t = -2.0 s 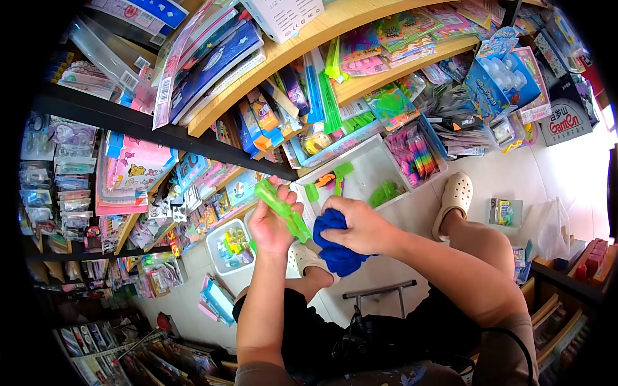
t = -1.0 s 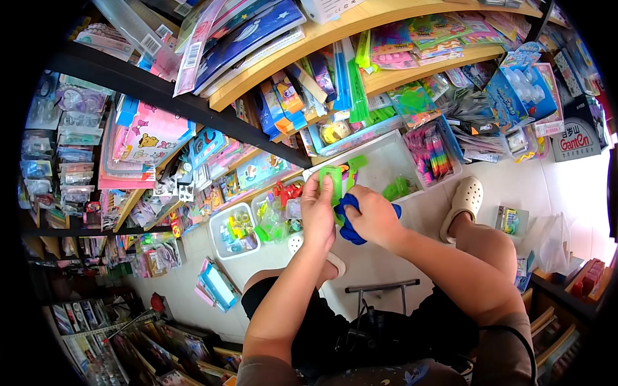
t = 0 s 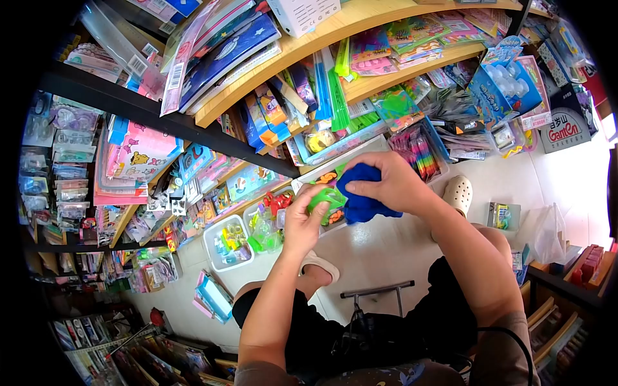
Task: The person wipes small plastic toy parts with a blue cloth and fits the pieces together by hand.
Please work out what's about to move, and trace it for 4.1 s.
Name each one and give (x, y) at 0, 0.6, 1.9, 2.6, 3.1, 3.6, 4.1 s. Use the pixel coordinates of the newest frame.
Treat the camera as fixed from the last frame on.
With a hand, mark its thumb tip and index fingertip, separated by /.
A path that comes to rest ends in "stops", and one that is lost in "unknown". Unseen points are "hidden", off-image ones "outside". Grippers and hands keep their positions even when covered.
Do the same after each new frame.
blue cloth: (365, 195) (366, 213) (389, 221) (346, 261) (354, 256) (372, 246) (393, 234)
green plastic toy gun: (328, 198) (344, 207) (286, 223) (305, 250) (253, 244) stops
left hand: (330, 202)/(328, 188) (342, 215)/(344, 201) (272, 214)/(277, 210) (300, 245)/(305, 244) (253, 249)/(250, 251) (253, 245)/(249, 245) (325, 193)/(317, 185)
right hand: (351, 189)/(351, 173) (357, 207)/(358, 193) (361, 217)/(365, 207) (325, 247)/(329, 244) (337, 240)/(344, 238) (362, 233)/(366, 231) (379, 235)/(384, 230)

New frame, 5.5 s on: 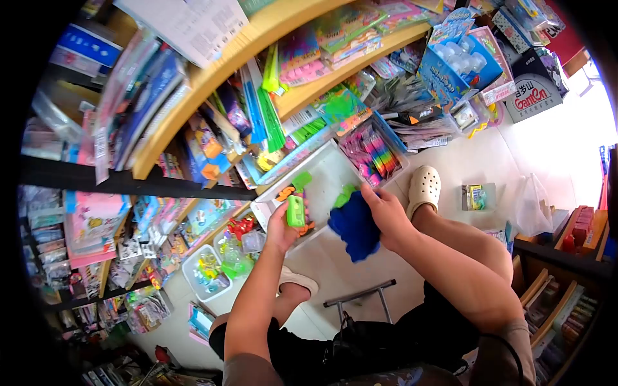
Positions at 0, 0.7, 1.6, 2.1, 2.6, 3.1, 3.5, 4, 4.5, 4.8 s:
blue cloth: (355, 225) (313, 203) (296, 215) (313, 214) (272, 217) (318, 203) (287, 235) (309, 221) (290, 226) (319, 261)
green plastic toy gun: (295, 211) (310, 224) (296, 221) (296, 222) (296, 223) (296, 224) (274, 210) (290, 204) (280, 208) (274, 210)
left hand: (289, 200)/(301, 195) (288, 211)/(310, 198) (270, 211)/(288, 206) (268, 213)/(295, 203) (270, 211)/(289, 200) (268, 209)/(297, 202) (256, 206)/(266, 208) (290, 207)/(289, 198) (260, 203)/(288, 193) (250, 206)/(276, 195)
right hand: (363, 184)/(358, 197) (302, 206)/(314, 180) (288, 205)/(292, 190) (300, 185)/(305, 176) (276, 226)/(269, 203) (325, 165)/(318, 172) (278, 216)/(275, 211) (299, 213)/(305, 203) (286, 243)/(283, 212) (286, 250)/(300, 237)

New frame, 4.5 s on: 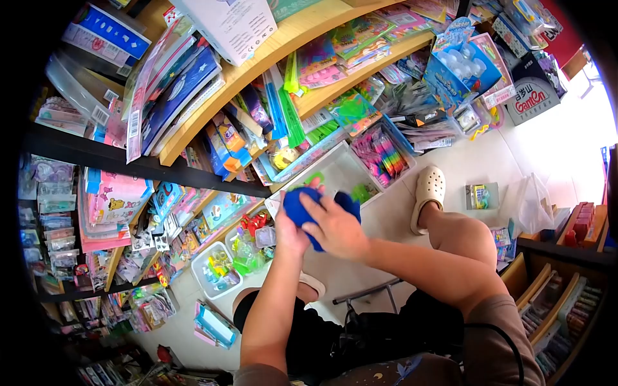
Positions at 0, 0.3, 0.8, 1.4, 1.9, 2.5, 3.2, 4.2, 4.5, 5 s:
blue cloth: (311, 210) (337, 244) (346, 239) (309, 221) (319, 214) (317, 234) (322, 230) (353, 218) (341, 197) (350, 212)
green plastic toy gun: (298, 200) (294, 202) (310, 214) (276, 216) (280, 219) (280, 215) (281, 217) (280, 212) (273, 210) (286, 211)
left hand: (283, 190)/(309, 183) (274, 193)/(297, 185) (307, 224)/(312, 204) (265, 219)/(271, 200) (268, 219)/(277, 206) (280, 224)/(275, 206) (281, 228)/(275, 214) (262, 222)/(263, 209) (252, 218)/(253, 208) (277, 216)/(276, 205)
right hand: (307, 226)/(305, 198) (307, 232)/(319, 222) (314, 221)/(318, 204) (296, 201)/(302, 193) (300, 199)/(306, 189) (292, 223)/(285, 200) (300, 218)/(298, 204) (337, 205)/(339, 192) (339, 179)/(335, 178) (321, 210)/(321, 202)

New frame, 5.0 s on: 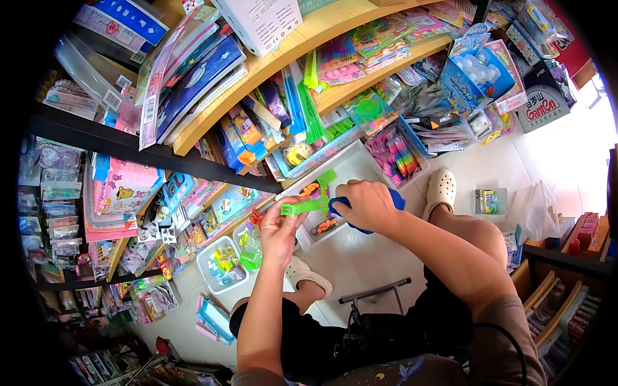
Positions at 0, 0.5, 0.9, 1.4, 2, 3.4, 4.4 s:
blue cloth: (369, 210) (369, 195) (343, 230) (332, 244) (363, 217) (325, 171) (342, 226)
green plastic toy gun: (304, 207) (309, 212) (294, 221) (292, 215) (306, 210) (295, 208) (304, 212)
left hand: (295, 211)/(295, 201) (300, 212)/(301, 202) (280, 205)/(287, 199) (274, 198)/(285, 194) (291, 199)/(300, 194) (291, 209)/(293, 197) (305, 217)/(306, 204)
right hand: (339, 207)/(340, 199) (338, 214)/(336, 207) (323, 239)/(322, 231) (320, 232)/(322, 225) (327, 232)/(323, 225) (341, 152)/(337, 152) (318, 205)/(316, 194)

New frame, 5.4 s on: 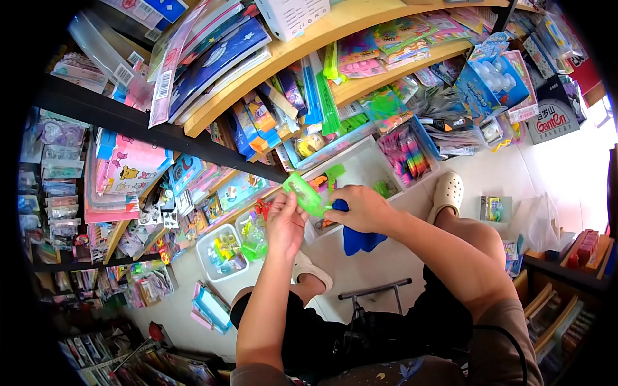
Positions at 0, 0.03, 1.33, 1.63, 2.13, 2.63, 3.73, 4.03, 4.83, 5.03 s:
blue cloth: (359, 232) (358, 233) (367, 221) (341, 205) (347, 202) (348, 202) (352, 203) (342, 200) (369, 179) (355, 186)
green plastic toy gun: (306, 195) (307, 194) (308, 223) (314, 225) (325, 222) (327, 218) (320, 206) (319, 213) (326, 231) (323, 237)
left hand: (290, 192)/(300, 184) (291, 192)/(301, 185) (286, 194)/(312, 186) (293, 196)/(317, 189) (304, 201)/(321, 193) (319, 212)/(324, 198) (324, 219)/(315, 191) (316, 225)/(312, 198) (324, 228)/(330, 215) (320, 222)/(326, 216)
right hand: (329, 217)/(334, 204) (329, 216)/(335, 205) (350, 197)/(353, 191) (318, 212)/(317, 203) (336, 170)/(341, 166) (333, 166)/(336, 159) (334, 180)/(338, 169) (331, 193)/(331, 183) (341, 217)/(328, 211) (342, 220)/(333, 214)

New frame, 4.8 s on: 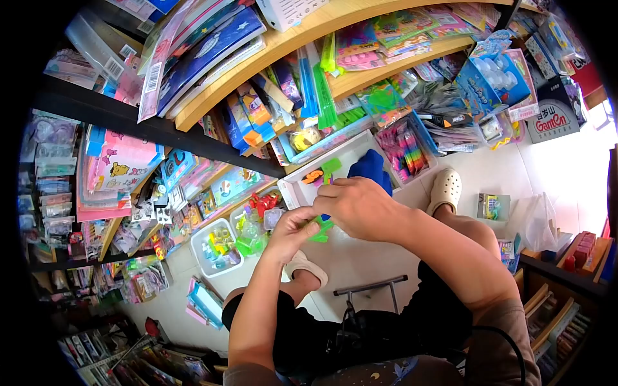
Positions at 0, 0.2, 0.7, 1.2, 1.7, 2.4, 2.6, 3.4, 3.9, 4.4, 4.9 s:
blue cloth: (367, 176) (352, 183) (344, 231) (350, 240) (334, 233) (333, 207) (326, 213) (324, 238) (325, 235) (326, 229) (327, 230)
green plastic toy gun: (322, 229) (318, 235) (311, 238) (310, 249) (305, 240) (310, 248) (304, 246) (303, 248) (306, 247) stops
left hand: (320, 226)/(325, 212) (316, 220)/(322, 214) (316, 210)/(324, 220) (324, 225)/(326, 230) (309, 212)/(314, 219) (313, 218)/(319, 222) (305, 215)/(312, 220) (305, 218)/(311, 224) (308, 219)/(313, 226) stops
right hand: (337, 215)/(324, 209) (338, 218)/(328, 211) (331, 216)/(329, 212) (331, 228)/(330, 222) (331, 233)/(324, 220) (330, 228)/(320, 218) (325, 228)/(316, 218) (323, 230)/(317, 211) (322, 225)/(318, 208) stops

